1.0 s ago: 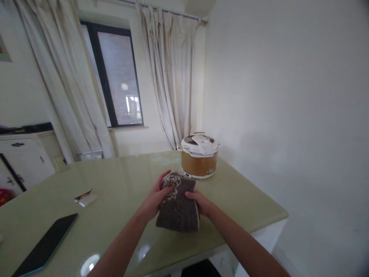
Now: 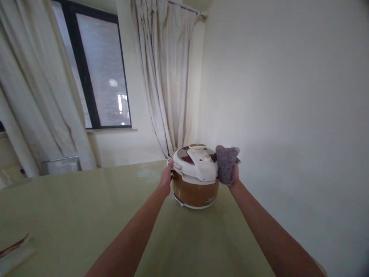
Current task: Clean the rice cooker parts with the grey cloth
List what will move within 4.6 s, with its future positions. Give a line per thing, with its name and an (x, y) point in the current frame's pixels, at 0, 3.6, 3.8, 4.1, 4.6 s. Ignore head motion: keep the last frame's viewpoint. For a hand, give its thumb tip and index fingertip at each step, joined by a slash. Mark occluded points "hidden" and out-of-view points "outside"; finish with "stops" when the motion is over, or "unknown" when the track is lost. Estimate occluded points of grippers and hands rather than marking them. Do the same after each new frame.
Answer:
grey patterned cloth: (227, 164) outside (163, 220) (188, 218) (182, 238)
white and gold rice cooker: (195, 176) (147, 240) stops
left hand: (173, 161)/(176, 163) (131, 265)/(129, 235) (135, 262)/(111, 222) (140, 252)/(111, 218) (119, 247)/(113, 218)
right hand: (227, 155)/(225, 153) outside (153, 255)/(153, 213) (176, 248)/(180, 216) (172, 257)/(180, 232)

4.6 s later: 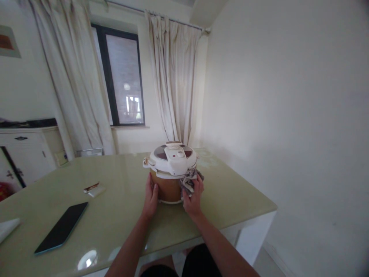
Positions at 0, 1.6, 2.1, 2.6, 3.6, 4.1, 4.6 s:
grey patterned cloth: (191, 181) hidden hidden (147, 183) (155, 192) (159, 197) (160, 182)
right hand: (186, 189)/(189, 179) (155, 171)/(152, 165) (165, 144)/(170, 140) (166, 144)/(171, 144) (168, 142)/(169, 145) stops

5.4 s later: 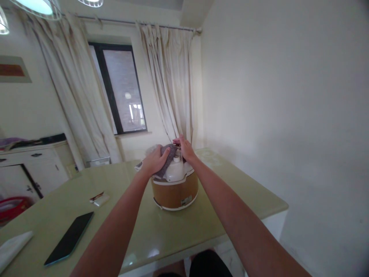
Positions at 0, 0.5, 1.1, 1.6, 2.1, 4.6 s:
grey patterned cloth: (160, 159) (167, 162) (155, 161) (152, 174) (152, 190) (199, 160)
left hand: (169, 148)/(164, 150) (182, 161)/(176, 157) (162, 154)/(158, 151) (158, 178)/(155, 167) (159, 184)/(157, 178) (175, 151)/(175, 146)
right hand: (181, 132)/(170, 140) (182, 130)/(172, 141) (179, 133)/(173, 142) (175, 135)/(171, 143) (174, 138)/(171, 144) (196, 151)/(196, 154)

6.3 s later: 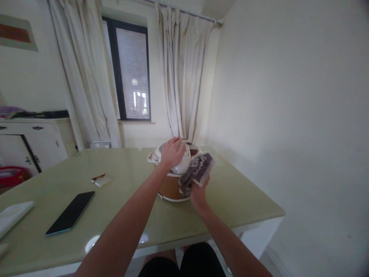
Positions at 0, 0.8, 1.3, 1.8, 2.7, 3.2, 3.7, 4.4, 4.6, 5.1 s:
grey patterned cloth: hidden (203, 177) (201, 183) (164, 183) (191, 146) (203, 154) (205, 155) (191, 175) (198, 170) (201, 167)

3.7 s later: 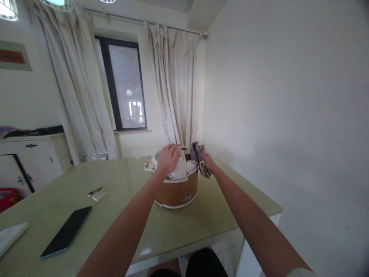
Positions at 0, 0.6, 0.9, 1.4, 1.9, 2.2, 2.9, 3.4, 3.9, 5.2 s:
grey patterned cloth: (200, 158) (187, 179) (194, 174) (197, 170) (201, 163) (202, 164) (194, 165) (191, 156) (191, 164) (188, 182)
right hand: (198, 154)/(196, 155) (181, 189)/(186, 173) (192, 178)/(194, 165) (197, 170)/(198, 161) (202, 157)/(199, 156) (201, 158)/(199, 156) (185, 163)/(181, 154) (186, 147)/(185, 149) (178, 150)/(176, 152) (188, 178)/(192, 164)

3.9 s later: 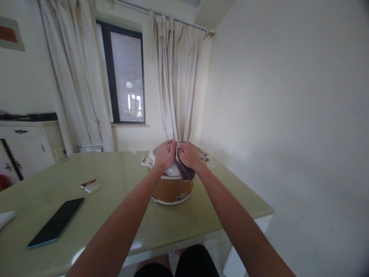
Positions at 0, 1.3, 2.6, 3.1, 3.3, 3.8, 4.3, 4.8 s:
grey patterned cloth: (190, 162) (185, 180) (164, 174) (165, 176) (164, 174) (168, 175) (173, 174) (168, 174)
right hand: (178, 147)/(175, 149) (186, 176)/(190, 162) (151, 193)/(150, 167) (154, 193)/(149, 175) (152, 188)/(147, 176) (161, 178)/(156, 170) (173, 179)/(164, 167) (161, 178)/(154, 172)

